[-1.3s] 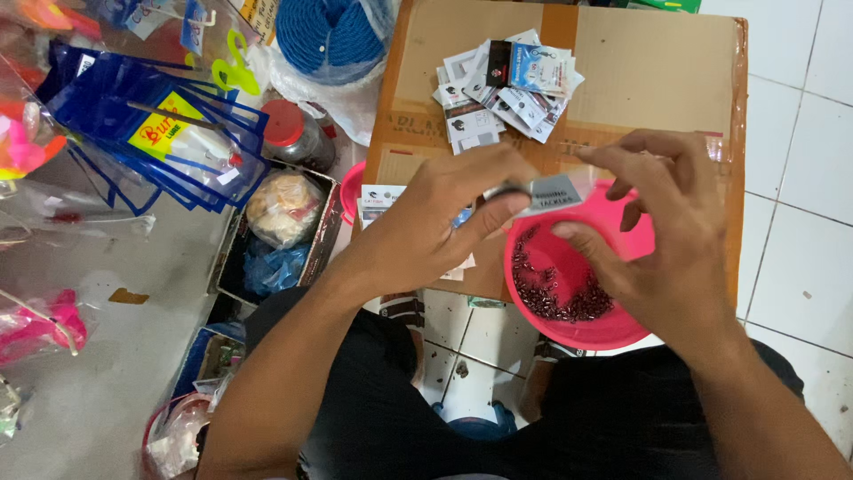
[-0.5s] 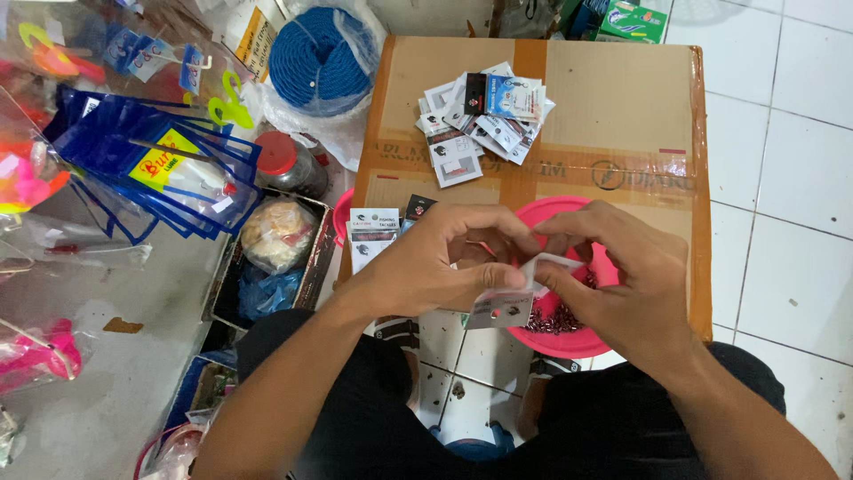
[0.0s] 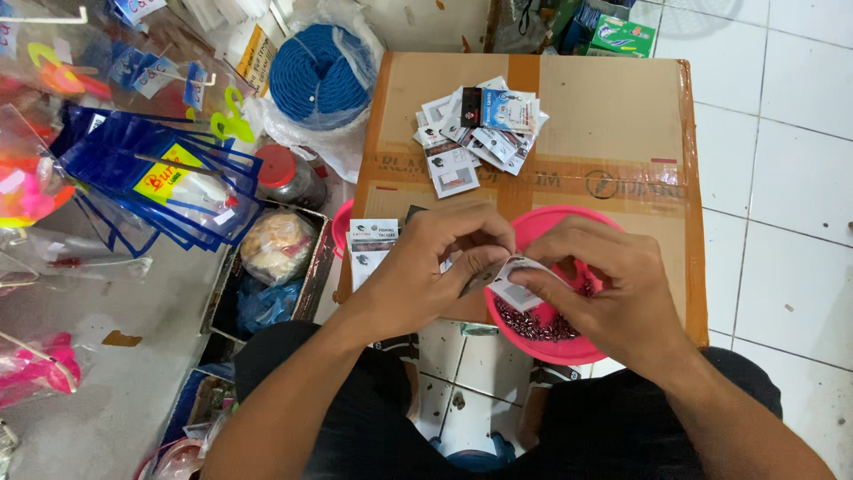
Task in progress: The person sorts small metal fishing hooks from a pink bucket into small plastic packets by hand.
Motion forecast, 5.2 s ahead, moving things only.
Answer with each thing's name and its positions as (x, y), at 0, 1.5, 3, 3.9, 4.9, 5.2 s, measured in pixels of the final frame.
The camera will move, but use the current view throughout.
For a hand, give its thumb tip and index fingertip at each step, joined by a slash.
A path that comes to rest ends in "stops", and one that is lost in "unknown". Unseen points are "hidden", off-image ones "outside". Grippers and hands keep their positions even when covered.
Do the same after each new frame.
small plastic fishing tackle packet: (512, 283) (530, 268) (533, 297) (545, 294) (536, 263) (528, 248)
left hand: (512, 250)/(509, 260) (504, 237)/(502, 234) (525, 277)/(523, 272) (529, 287)/(530, 259) (503, 256)/(517, 257) (506, 251)/(515, 239)
right hand: (511, 277)/(520, 267) (581, 295)/(540, 250) (536, 321)/(513, 289) (538, 280)/(534, 263) (590, 218)/(541, 233) (549, 306)/(530, 286)

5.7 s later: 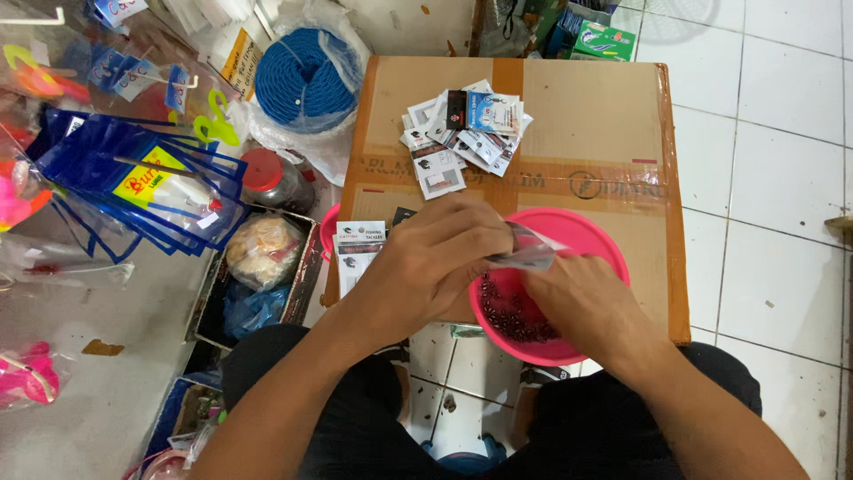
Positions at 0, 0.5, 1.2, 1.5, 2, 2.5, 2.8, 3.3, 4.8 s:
small plastic fishing tackle packet: (522, 249) (537, 268) (512, 244) (512, 253) (531, 280) (528, 278) (529, 278) (531, 275) (522, 260)
left hand: (498, 250)/(507, 255) (510, 268)/(514, 274) (486, 251)/(493, 252) (492, 262)/(492, 262) (509, 280)/(515, 279) (503, 278)/(513, 277) (505, 281)/(513, 276) (511, 276)/(511, 274) (503, 259)/(505, 258)
right hand: (559, 278)/(543, 287) (546, 285)/(542, 287) (585, 284)/(553, 282) (591, 238)/(544, 231) (588, 219)/(583, 217) (564, 235)/(569, 241) (579, 226)/(577, 230) (583, 217)/(566, 226) (532, 305)/(536, 286)

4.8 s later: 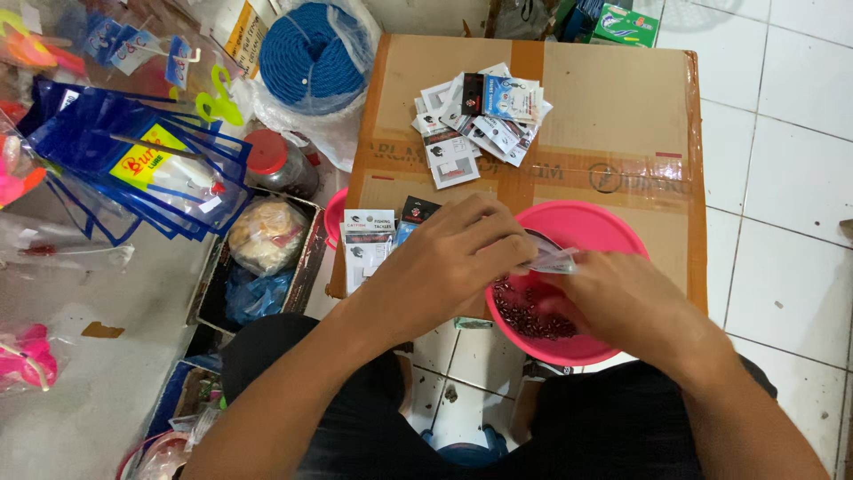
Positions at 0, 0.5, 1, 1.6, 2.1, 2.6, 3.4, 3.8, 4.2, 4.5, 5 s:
small plastic fishing tackle packet: (546, 257) (552, 253) (551, 256) (546, 253) (550, 261) (550, 269) (555, 278) (552, 271) (553, 275) (550, 273) (536, 261)
left hand: (526, 256)/(528, 255) (527, 251)/(527, 252) (524, 254)/(526, 255) (521, 252)/(520, 251) (522, 254)/(528, 255) (520, 262)/(532, 261) (525, 262)/(532, 278) (521, 278)/(536, 268) (527, 275)/(537, 270) (518, 266)/(533, 272) (528, 265)/(525, 251)
right hand: (545, 301)/(550, 281) (564, 316)/(550, 319) (547, 291)/(531, 274) (551, 296)/(535, 293) (604, 227)/(597, 219) (594, 225)/(597, 228) (603, 229)/(603, 238) (585, 236)/(583, 237) (571, 242)/(566, 248) (574, 248)/(554, 240) (569, 294)/(553, 285)

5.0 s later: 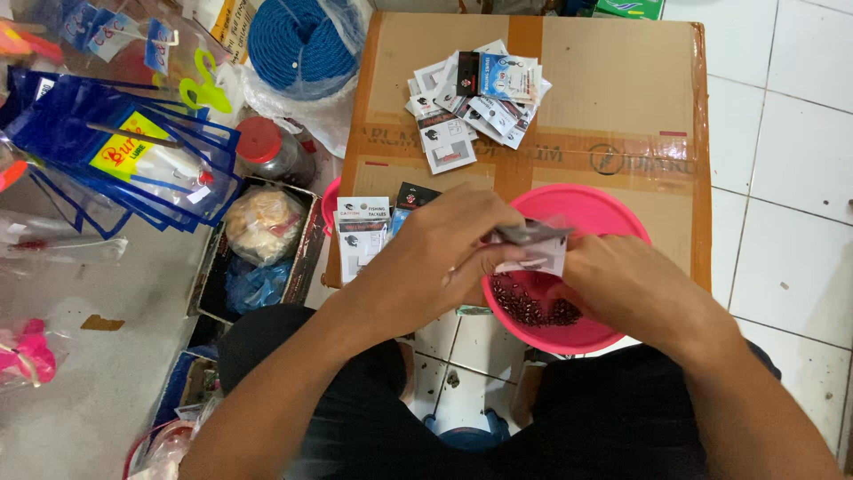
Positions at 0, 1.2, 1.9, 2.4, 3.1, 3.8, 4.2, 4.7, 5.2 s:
small plastic fishing tackle packet: (532, 248) (543, 229) (564, 267) (559, 266) (552, 267) (552, 264) (548, 253) (533, 227) (539, 228)
left hand: (524, 252)/(521, 238) (504, 222)/(499, 207) (542, 266)/(543, 262) (534, 261)/(536, 259) (527, 255)/(529, 258) (526, 253)/(525, 258) (526, 257)/(529, 252) (509, 239)/(508, 236) (517, 239)/(511, 237)
right hand: (570, 280)/(553, 272) (565, 270)/(548, 265) (592, 200)/(583, 207) (570, 235)/(559, 235) (567, 248)/(557, 248) (572, 239)/(555, 241) (590, 213)/(577, 206) (528, 302)/(522, 286) (553, 317)/(532, 308)

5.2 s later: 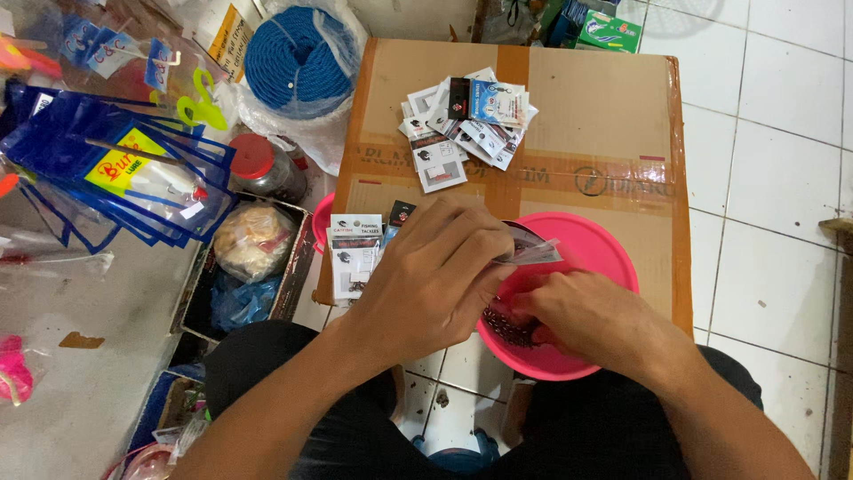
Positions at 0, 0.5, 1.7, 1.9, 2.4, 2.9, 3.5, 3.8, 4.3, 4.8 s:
small plastic fishing tackle packet: (530, 247) (536, 255) (536, 253) (538, 256) (557, 285) (560, 287) (546, 260) (519, 236) (518, 219) (506, 225)
left hand: (510, 257)/(503, 255) (516, 262)/(509, 262) (517, 264)/(511, 261) (521, 264)/(515, 260) (527, 287)/(538, 282) (533, 284)/(541, 281) (534, 276)/(522, 270) (498, 229)/(494, 226) (486, 212)/(484, 208) (495, 218)/(489, 215)
right hand: (543, 335)/(522, 325) (553, 299)/(547, 302) (571, 269)/(563, 265) (569, 252)/(568, 254) (595, 242)/(592, 247) (563, 278)/(563, 260) (556, 235)/(550, 231) (538, 290)/(523, 268) (533, 282)/(494, 246) (549, 277)/(534, 265)

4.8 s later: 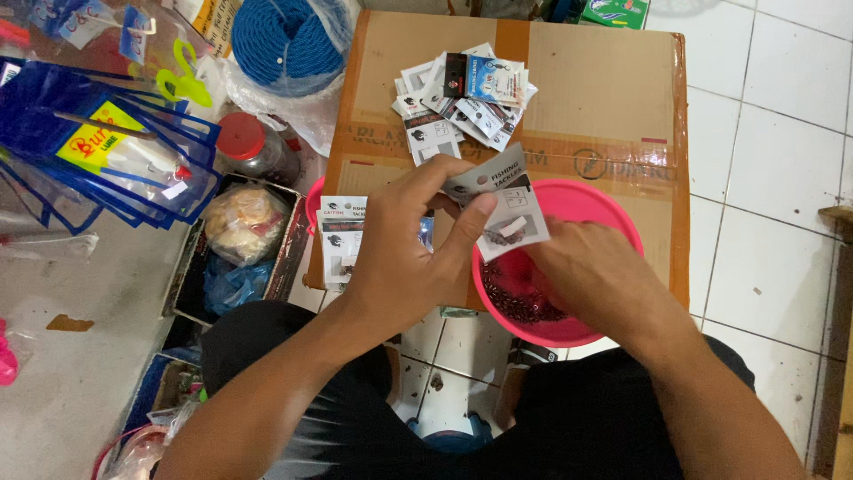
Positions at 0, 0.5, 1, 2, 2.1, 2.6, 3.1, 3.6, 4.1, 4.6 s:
small plastic fishing tackle packet: (501, 205) (503, 212) (547, 250) (547, 257) (547, 255) (504, 223) (509, 222) (488, 220) (486, 224) (528, 281)
left hand: (490, 199)/(484, 195) (491, 197)/(486, 202) (528, 259)/(531, 261) (513, 263)/(538, 255) (513, 266)/(536, 255) (494, 212)/(489, 203) (502, 207)/(497, 203) (484, 202)/(484, 196) (486, 208)/(481, 206) (528, 278)/(539, 261)
right hand: (546, 262)/(531, 249) (596, 211)/(581, 204) (597, 206)/(608, 205) (591, 213)/(586, 218) (593, 197)/(591, 201) (540, 278)/(532, 259) (548, 267)/(528, 260) (530, 276)/(527, 262) (569, 206)/(565, 201) (615, 181)/(622, 176)

